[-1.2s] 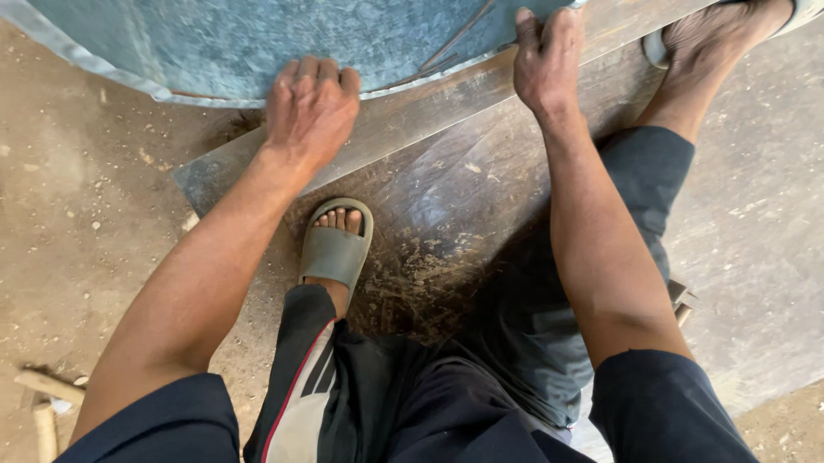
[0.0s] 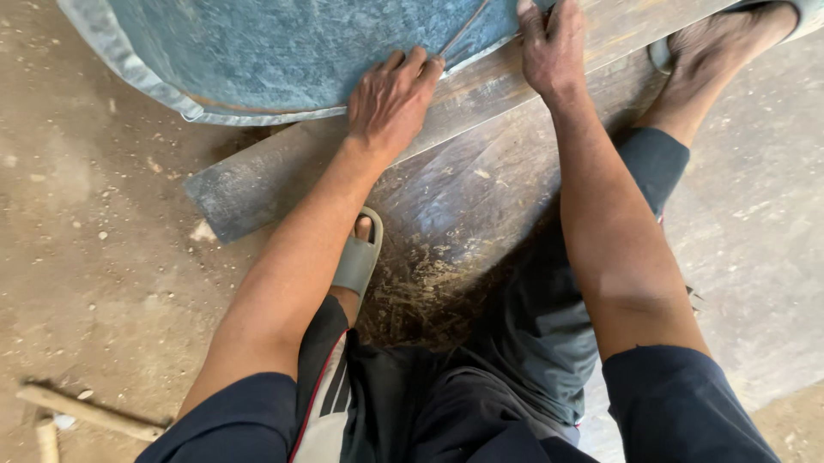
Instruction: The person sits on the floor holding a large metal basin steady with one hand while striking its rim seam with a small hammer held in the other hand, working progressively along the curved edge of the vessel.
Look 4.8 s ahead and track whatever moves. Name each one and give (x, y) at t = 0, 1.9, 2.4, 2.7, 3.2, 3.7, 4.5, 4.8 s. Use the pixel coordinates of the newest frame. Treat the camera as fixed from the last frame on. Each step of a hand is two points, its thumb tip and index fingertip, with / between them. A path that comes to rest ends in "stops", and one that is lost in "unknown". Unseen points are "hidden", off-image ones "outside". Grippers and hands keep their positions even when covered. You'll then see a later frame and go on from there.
large blue-grey metal basin: (303, 49) (282, 53) (348, 6) (355, 15) (297, 57) (294, 49) (302, 38) (318, 49)
small wooden-handled hammer: (631, 351) (631, 351) (631, 351) (631, 351) (631, 351) (654, 345) (672, 340) (704, 266)
left hand: (422, 71)/(438, 48) (399, 94)/(414, 70) (401, 92)/(406, 78) (405, 94)/(411, 78) (399, 95)/(405, 78) (366, 110)/(378, 91) (385, 104)/(404, 83) (385, 101)/(393, 86)

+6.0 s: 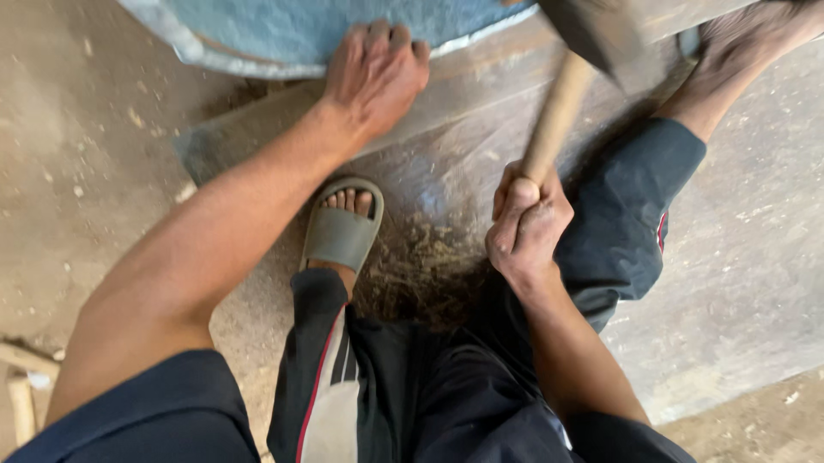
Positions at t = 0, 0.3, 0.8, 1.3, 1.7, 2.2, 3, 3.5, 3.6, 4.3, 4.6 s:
large blue-grey metal basin: (322, 23) (325, 18) (350, 1) (332, 29) (338, 12) (337, 24) (361, 3) (352, 6) (358, 6) (319, 14) (283, 28)
small wooden-handled hammer: (560, 109) (570, 88) (506, 64) (567, 84) (490, 78) (545, 65) (491, 67) (482, 76) (512, 63) (488, 85) (551, 84)
left hand: (396, 69)/(401, 53) (398, 65)/(403, 52) (401, 60)/(404, 47) (406, 60)/(408, 49) (402, 61)/(407, 48) (408, 56)/(409, 49) (406, 57)/(410, 46) (409, 54)/(412, 43) (407, 57)/(412, 46) (355, 74)/(360, 58) (358, 80)/(362, 63)
right hand: (529, 158)/(512, 171) (537, 153)/(522, 163) (493, 133)/(495, 147) (540, 133)/(528, 143) (495, 133)/(502, 155) (532, 134)/(522, 152) (496, 127)/(505, 163) (492, 138)/(499, 164) (515, 131)/(518, 167) (492, 134)/(494, 160) (516, 144)/(503, 171)

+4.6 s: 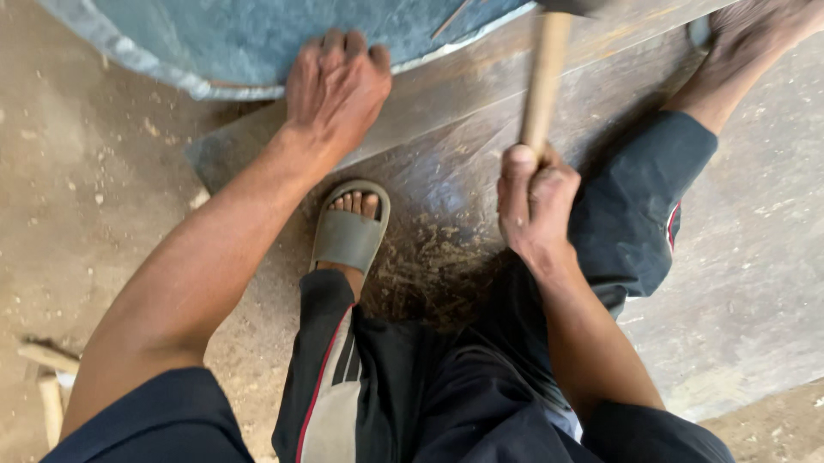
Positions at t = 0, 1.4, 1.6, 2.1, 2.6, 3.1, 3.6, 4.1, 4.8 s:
large blue-grey metal basin: (283, 32) (292, 44) (314, 15) (331, 12) (312, 31) (306, 17) (301, 28) (319, 23) (330, 35)
small wooden-handled hammer: (546, 77) (553, 85) (508, 54) (485, 76) (497, 83) (503, 70) (504, 50) (507, 114) (500, 63)
left hand: (358, 80)/(362, 63) (366, 71)/(366, 61) (365, 71)/(367, 60) (367, 69)/(371, 55) (367, 71)/(371, 57) (371, 72)/(371, 58) (367, 70)/(369, 58) (371, 69)/(373, 57) (382, 71)/(385, 60)
right hand: (516, 139)/(504, 166) (525, 129)/(514, 147) (496, 126)/(497, 163) (489, 128)/(494, 153) (495, 126)/(496, 139) (505, 125)/(506, 145) (499, 92)/(510, 124) (491, 134)/(502, 170) (499, 93)/(498, 135)

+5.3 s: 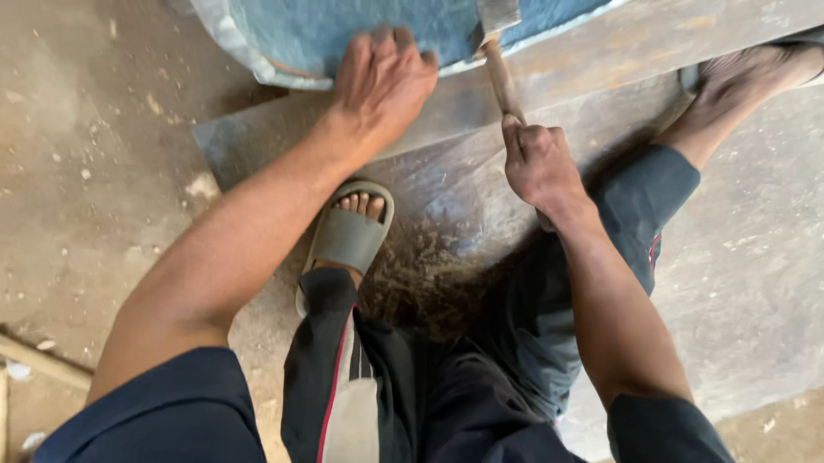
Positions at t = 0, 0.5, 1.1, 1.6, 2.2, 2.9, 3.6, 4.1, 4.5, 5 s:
large blue-grey metal basin: (380, 21) (359, 40) (359, 27) (328, 28) (356, 32) (352, 35) (380, 28) (376, 30) (380, 30) (373, 33)
small wooden-handled hammer: (509, 100) (508, 105) (682, 110) (518, 135) (621, 139) (583, 100) (497, 97) (573, 72) (514, 91) (510, 91)
left hand: (408, 75)/(409, 65) (410, 76)/(411, 69) (402, 82)/(406, 70) (362, 88)/(367, 74) (377, 83)/(379, 74) (384, 84)/(386, 73) (384, 83)/(387, 72) (385, 82)/(387, 70) (385, 80)/(386, 69) (391, 80)/(393, 66)
right hand: (502, 125)/(514, 161) (507, 122)/(516, 153) (613, 62)/(586, 109) (506, 189)/(513, 220) (570, 180)/(540, 192) (539, 134)/(525, 179) (494, 145)/(496, 184) (555, 120)/(532, 164) (507, 133)/(509, 179) (515, 135)/(514, 174)

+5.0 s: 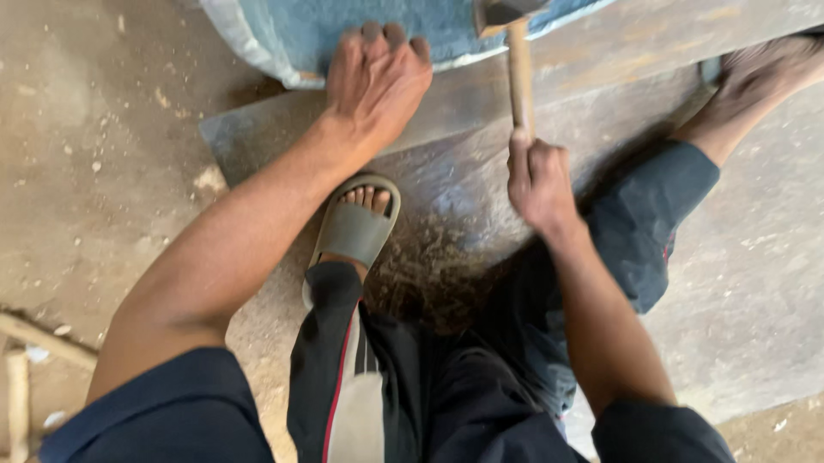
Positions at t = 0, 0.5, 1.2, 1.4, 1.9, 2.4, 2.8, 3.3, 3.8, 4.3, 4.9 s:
large blue-grey metal basin: (380, 18) (352, 11) (307, 29) (333, 26) (341, 24) (374, 19) (387, 7) (377, 21) (382, 3) (308, 35) (319, 29)
small wooden-handled hammer: (520, 80) (518, 94) (569, 86) (506, 98) (584, 66) (516, 83) (544, 54) (531, 82) (511, 82) (551, 113) (582, 78)
left hand: (397, 68)/(400, 54) (372, 78)/(375, 66) (386, 83)/(389, 73) (391, 79)/(392, 68) (390, 82)/(392, 68) (395, 76)/(397, 62) (396, 74)/(399, 59) (399, 73)/(400, 57) (395, 73)/(393, 61) (366, 89)/(369, 76) (368, 89)/(372, 74)
right hand: (525, 125)/(523, 166) (511, 156)/(497, 185) (542, 152)/(524, 182) (504, 158)/(504, 180) (558, 122)/(539, 159) (515, 127)/(523, 169) (536, 123)/(531, 167) (534, 141)/(534, 137) (517, 132)/(517, 164) (533, 153)/(519, 178) (547, 143)/(526, 174)

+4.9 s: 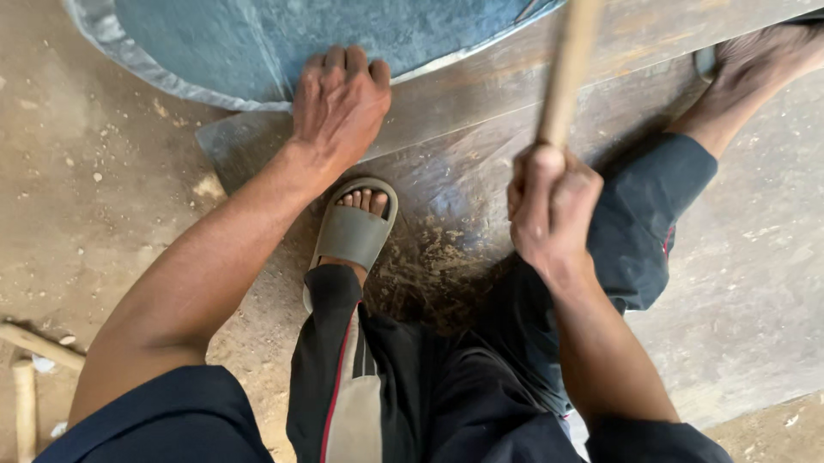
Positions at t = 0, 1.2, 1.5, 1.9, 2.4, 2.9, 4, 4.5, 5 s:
large blue-grey metal basin: (309, 36) (341, 26) (346, 24) (343, 26) (352, 28) (341, 37) (314, 33) (334, 38) (341, 31)
small wooden-handled hammer: (569, 75) (503, 70) (496, 74) (514, 65) (497, 82) (509, 86) (473, 98) (569, 64) (474, 92)
right hand: (537, 140)/(518, 172) (500, 136)/(501, 164) (502, 133)/(503, 170) (510, 130)/(512, 168) (499, 136)/(505, 162) (510, 133)/(514, 167) (480, 157)/(478, 191) (532, 130)/(515, 157) (480, 142)/(490, 179)

